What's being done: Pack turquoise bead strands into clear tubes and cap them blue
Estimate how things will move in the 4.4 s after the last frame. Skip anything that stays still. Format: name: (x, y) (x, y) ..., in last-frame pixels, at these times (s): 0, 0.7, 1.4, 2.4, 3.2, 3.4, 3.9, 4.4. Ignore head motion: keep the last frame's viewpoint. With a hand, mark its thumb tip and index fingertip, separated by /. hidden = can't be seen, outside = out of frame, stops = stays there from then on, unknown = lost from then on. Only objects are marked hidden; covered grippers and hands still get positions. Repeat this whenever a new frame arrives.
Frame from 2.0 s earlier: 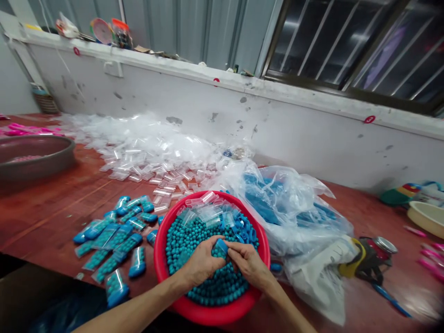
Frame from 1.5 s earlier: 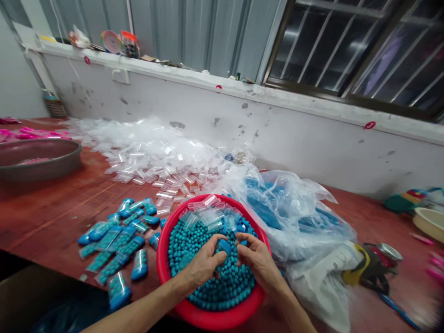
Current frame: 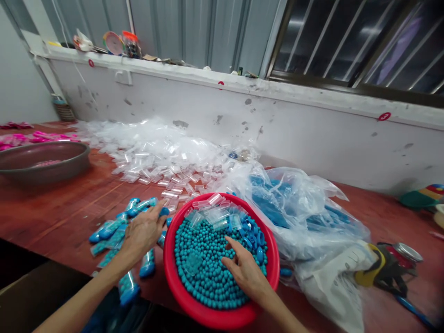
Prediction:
clear plastic tube: (192, 264) (196, 250) (213, 254) (224, 244) (220, 251) (221, 254) stops
blue tube cap: hidden hidden hidden hidden (237, 240) (228, 246) stops
left hand: (166, 213)/(165, 202) (197, 242)/(198, 247) (216, 262)/(219, 254) (230, 244)/(227, 235) (226, 253)/(224, 245) (225, 253)/(224, 248) (229, 254)/(226, 250) (228, 249)/(223, 247)
right hand: (225, 259)/(225, 237) (203, 257)/(200, 255) (237, 253)/(228, 238) (236, 236)/(236, 235) (241, 245)/(234, 235) (235, 250)/(226, 243) (234, 245)/(232, 251) (236, 247)/(233, 250)

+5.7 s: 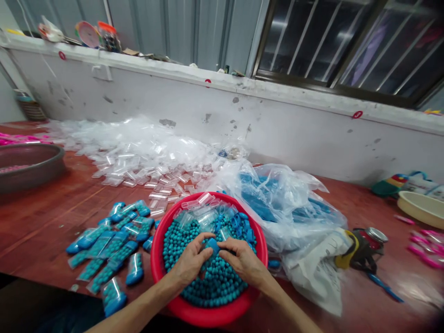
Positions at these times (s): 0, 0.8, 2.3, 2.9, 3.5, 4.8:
clear plastic tube: (209, 255) (209, 250) (105, 241) stops
blue tube cap: (212, 246) (213, 243) (86, 242) stops
clear plastic tube: hidden hidden hidden (217, 257) (207, 248) (219, 255)
right hand: (220, 254)/(215, 256) (208, 267)/(209, 239) (217, 258)/(213, 246) (230, 238)/(225, 233) (218, 225)/(217, 228) (230, 240)/(222, 235)

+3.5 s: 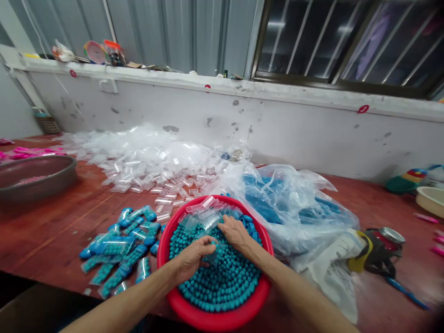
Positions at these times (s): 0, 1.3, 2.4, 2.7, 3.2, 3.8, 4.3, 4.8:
clear plastic tube: (212, 253) (224, 258) (212, 266) (217, 284) (218, 268) (218, 269) (216, 267) (170, 247)
blue tube cap: hidden (228, 243) (216, 255) (223, 273) (222, 254) (221, 256) (217, 254) (181, 238)
left hand: (217, 247)/(216, 244) (230, 250)/(229, 248) (218, 260)/(220, 248) (224, 281)/(231, 253) (224, 261)/(225, 243) (227, 261)/(226, 249) (223, 256)/(224, 250) (182, 240)/(185, 230)
right hand: (222, 229)/(221, 231) (234, 243)/(226, 239) (226, 256)/(226, 238) (232, 285)/(216, 243) (216, 280)/(218, 246) (213, 289)/(216, 247) (210, 284)/(215, 247) (218, 251)/(217, 226)

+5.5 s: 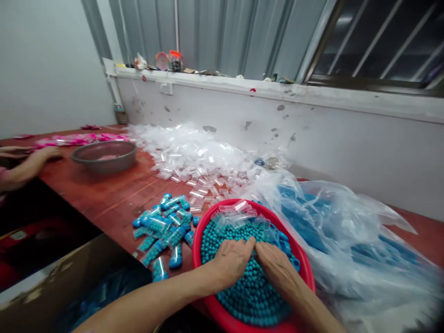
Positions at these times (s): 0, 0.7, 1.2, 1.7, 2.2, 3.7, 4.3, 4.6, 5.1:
clear plastic tube: hidden (235, 255) (235, 255) (250, 273) (256, 267) (257, 264) (258, 253) (259, 258) (257, 275)
left hand: (244, 258)/(251, 246) (229, 226)/(236, 217) (224, 235)/(230, 226) (252, 287)/(250, 287) (267, 263)/(265, 265) (259, 268)/(261, 260) (264, 255)/(257, 245) (261, 255)/(257, 255) (265, 283)/(262, 278)
right hand: (259, 254)/(253, 256) (256, 256)/(248, 248) (254, 242)/(246, 233) (260, 281)/(252, 270) (275, 267)/(268, 258) (267, 266)/(261, 260) (265, 259)/(268, 260) (266, 265)/(263, 269) (313, 266)/(305, 262)

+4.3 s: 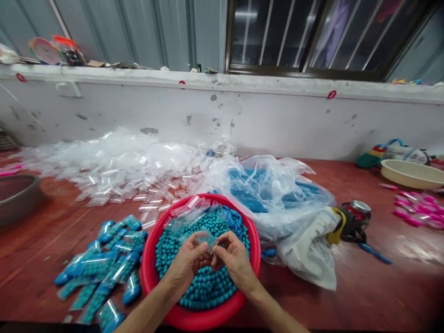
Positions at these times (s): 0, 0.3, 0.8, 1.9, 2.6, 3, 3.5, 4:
clear plastic tube: (207, 243) (210, 248) (218, 260) (220, 251) (193, 258) (193, 256) (195, 259) (196, 260)
blue tube cap: hidden hidden hidden hidden hidden (213, 254) (204, 245) (202, 249)
left hand: (211, 243)/(208, 235) (209, 244)/(210, 245) (226, 264)/(222, 260) (232, 248)/(229, 247) (195, 254)/(203, 244) (197, 249)/(201, 242) (199, 257)/(202, 248) (200, 256)/(201, 247)
right hand: (213, 246)/(218, 245) (216, 250)/(215, 255) (251, 232)/(248, 230) (241, 235)/(235, 236) (205, 254)/(210, 258) (211, 257)/(209, 259) (207, 251)/(202, 244) (208, 246)/(215, 258)

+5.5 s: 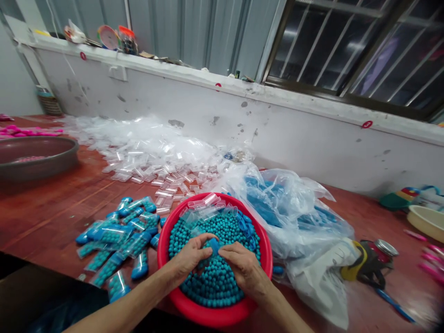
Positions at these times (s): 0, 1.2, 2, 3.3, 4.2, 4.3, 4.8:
blue tube cap: (212, 246) (218, 255) (218, 247) hidden hidden hidden hidden
clear plastic tube: hidden hidden hidden (195, 249) (227, 254) (224, 256) (218, 251)
left hand: (217, 248)/(218, 240) (221, 257)/(223, 247) (219, 252)/(219, 238) (170, 215)/(171, 203) (238, 245)/(237, 243) (236, 246)/(235, 242) (226, 245)/(222, 243)
right hand: (227, 258)/(214, 254) (230, 265)/(221, 261) (220, 262)/(217, 245) (220, 253)/(217, 238) (239, 247)/(233, 242) (244, 242)/(238, 237) (237, 229)/(235, 231)

